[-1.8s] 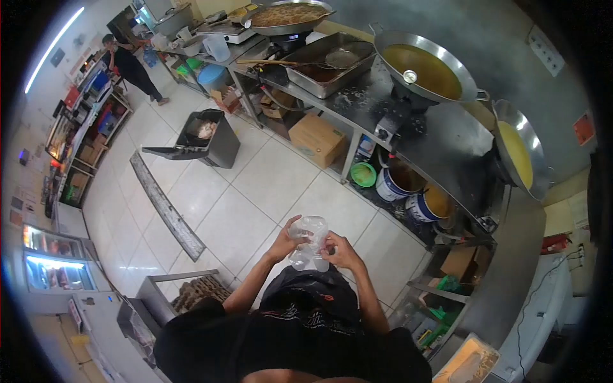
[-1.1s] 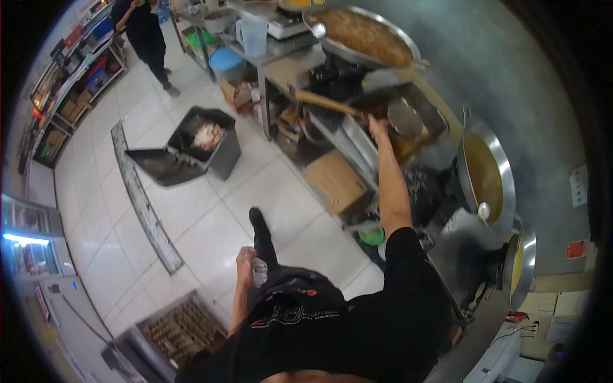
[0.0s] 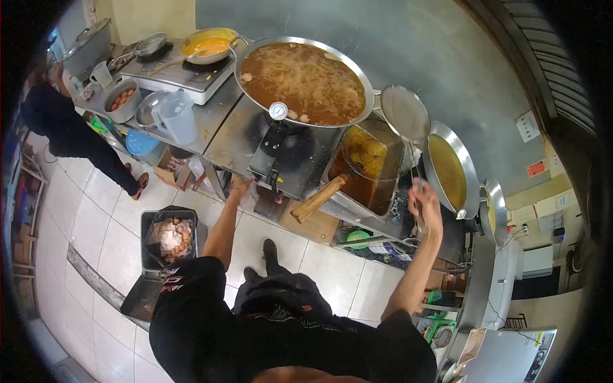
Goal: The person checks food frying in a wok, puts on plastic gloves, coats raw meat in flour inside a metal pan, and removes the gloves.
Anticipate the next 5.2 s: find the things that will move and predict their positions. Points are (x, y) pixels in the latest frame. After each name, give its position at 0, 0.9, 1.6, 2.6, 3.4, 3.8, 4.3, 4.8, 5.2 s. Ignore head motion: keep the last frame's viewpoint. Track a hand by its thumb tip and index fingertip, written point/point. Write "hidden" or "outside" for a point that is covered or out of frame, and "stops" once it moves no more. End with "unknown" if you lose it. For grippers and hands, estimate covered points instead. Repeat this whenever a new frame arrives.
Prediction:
round mesh skimmer with metal handle: (406, 120) (377, 92) (316, 82) (331, 84) (348, 60) (356, 51) (331, 77) (298, 85) (284, 64)
dial thermometer with long probe: (278, 111) (284, 111) (231, 45) (199, 35) (197, 35) (192, 35) (195, 29) (196, 39) (187, 38)
clear plastic glove: (249, 195) hidden hidden hidden (188, 62) (185, 55) (181, 49) (184, 56) (171, 59)
left hand: (253, 176)/(246, 171) (286, 120)/(285, 99) (249, 56)/(236, 32) (205, 42)/(197, 21) (208, 40)/(200, 19) (203, 38)/(193, 21) (204, 33)/(195, 14) (204, 43)/(195, 24) (196, 43)/(187, 24)
right hand: (416, 187)/(414, 181) (385, 121)/(387, 126) (323, 101)/(326, 107) (366, 115)/(370, 120) (364, 101)/(366, 101) (390, 83)/(390, 82) (347, 106)/(346, 106) (314, 99)/(315, 106) (324, 105)/(322, 111)

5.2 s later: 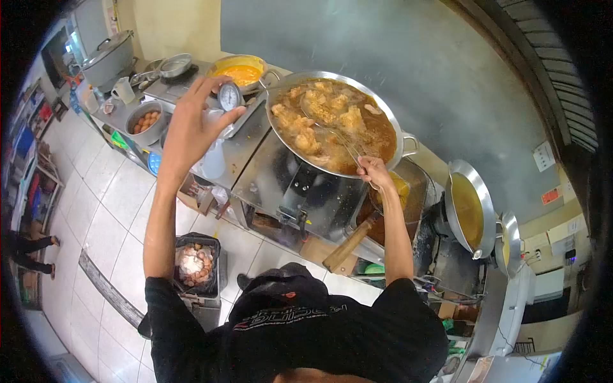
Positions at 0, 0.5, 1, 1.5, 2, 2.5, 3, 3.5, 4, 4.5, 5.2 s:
round mesh skimmer with metal handle: (324, 115) (358, 131) (352, 110) (400, 109) (350, 162) (339, 140) (342, 139) (360, 143) (366, 148) (413, 138) (382, 146)
dial thermometer with long probe: (230, 97) (218, 105) (241, 101) (205, 93) (200, 100) (220, 108) (210, 111) (236, 102) (226, 115) (263, 108) (328, 136)
clear plastic glove: (215, 124) (203, 133) (223, 133) (188, 135) (189, 139) (207, 140) (193, 142) (216, 132) (211, 142) (244, 133) (310, 156)
left hand: (244, 109)/(231, 81) (231, 120)/(218, 87) (255, 117)/(241, 81) (220, 108)/(205, 70) (215, 115)/(199, 81) (234, 120)/(218, 91) (223, 125)/(207, 91) (249, 124)/(236, 88) (239, 132)/(227, 96) (277, 123)/(271, 85) (339, 151)/(328, 118)
right hand: (360, 158)/(358, 163) (386, 153)/(391, 165) (380, 129)/(382, 129) (426, 140)/(426, 139) (386, 183)/(382, 188) (355, 152)/(353, 157) (379, 160)/(378, 170) (402, 146)/(405, 150) (430, 136)/(438, 143) (459, 172)/(458, 170) (424, 173)/(425, 174)

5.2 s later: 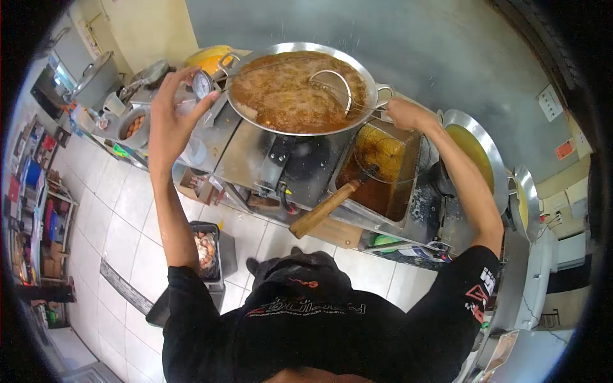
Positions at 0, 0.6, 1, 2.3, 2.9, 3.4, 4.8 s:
round mesh skimmer with metal handle: (333, 94) (335, 104) (340, 105) (407, 128) (409, 151) (383, 159) (382, 164)
dial thermometer with long probe: (203, 85) (174, 109) (183, 98) (269, 128) (278, 129) (275, 130) (268, 126)
clear plastic glove: (189, 107) (164, 136) (172, 127) hidden hidden hidden (263, 163)
left hand: (216, 95)/(201, 70) (181, 117)/(167, 95) (192, 106)/(176, 85) (283, 135)/(275, 118) (290, 135)/(283, 115) (283, 137)/(269, 118) (284, 134)/(278, 114)
right hand: (389, 115)/(393, 117) (404, 134)/(406, 143) (403, 130)/(408, 137) (425, 215)/(422, 217) (414, 227)/(412, 230) (390, 208)/(389, 221) (389, 203)/(392, 205)

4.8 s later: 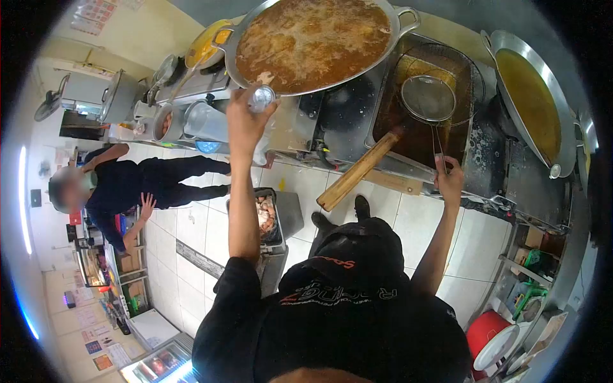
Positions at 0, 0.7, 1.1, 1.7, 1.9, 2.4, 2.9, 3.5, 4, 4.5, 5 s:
dial thermometer with long probe: (262, 97) (284, 93) stops
clear plastic glove: (261, 144) (267, 144) (270, 144) (271, 224) (228, 242) (192, 265) (190, 267) (189, 222) (292, 276) (328, 340) (341, 369)
left hand: (276, 104)/(261, 84) (296, 95)/(281, 79) (284, 128)/(268, 114) (272, 211)/(265, 206) (231, 231)/(226, 228) (190, 257)/(185, 256) (188, 260)/(183, 261) (189, 216)/(181, 209) (290, 272)/(291, 270) (317, 322)/(321, 319) (345, 358)/(345, 354)
right hand: (436, 158)/(442, 158) (430, 156)/(446, 149) (429, 168)/(439, 163) (367, 217)/(368, 216) (342, 212)/(348, 211) (299, 153)/(300, 159) (301, 151)/(303, 160) (325, 259)/(326, 255) (305, 295)/(315, 285) (351, 356)/(349, 353) (351, 377)/(361, 374)

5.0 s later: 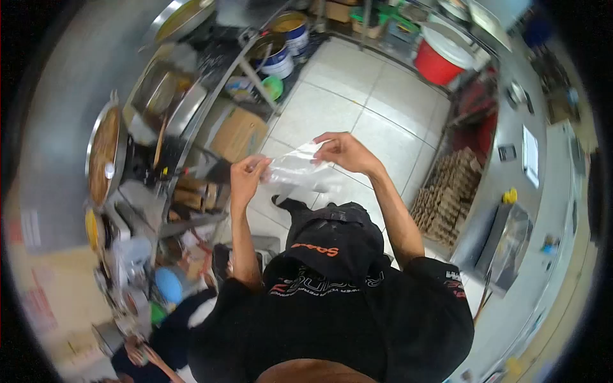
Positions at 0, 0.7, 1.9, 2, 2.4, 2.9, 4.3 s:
clear plastic glove: (302, 172) (290, 183) (251, 227) hidden hidden hidden hidden
left hand: (267, 161)/(268, 162) (273, 188)/(274, 191) (246, 207)/(248, 195) (245, 209)/(244, 202) (282, 216)/(254, 198) (270, 157)/(259, 151) unknown
right hand: (320, 158)/(315, 145) (288, 176)/(289, 163) (260, 220)/(249, 211) (257, 205)/(250, 188) (247, 197)/(251, 187) (277, 120)/(229, 100) (364, 188)/(368, 194)

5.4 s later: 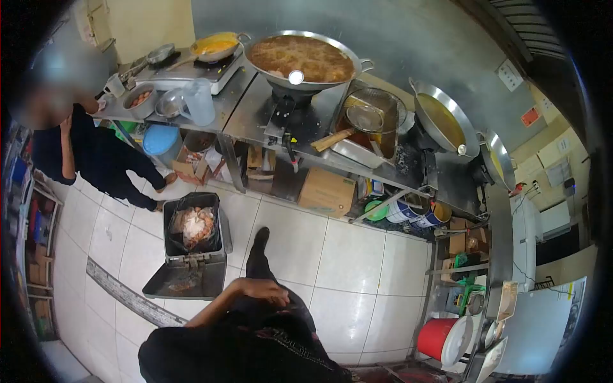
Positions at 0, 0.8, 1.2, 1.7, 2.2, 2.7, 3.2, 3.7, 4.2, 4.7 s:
clear plastic glove: hidden hidden hidden hidden hidden hidden (238, 169) (253, 171) (325, 197) (397, 312)
left hand: (286, 287)/(291, 297) (266, 227)/(267, 225) (268, 210)/(269, 213) (262, 200)/(265, 204) (252, 198)/(257, 201) (242, 196)/(248, 197) (232, 156)/(231, 163) (241, 161)/(238, 164) (313, 203)/(314, 204) (400, 291)/(393, 293)
right hand: (334, 316)/(324, 324) (312, 190)/(307, 201) (272, 144)/(267, 155) (277, 186)/(274, 186) (274, 138)/(264, 147) (274, 142)/(262, 151) (275, 143)/(266, 148) (261, 148)/(261, 149) (323, 208)/(329, 209) (390, 324)/(391, 325)

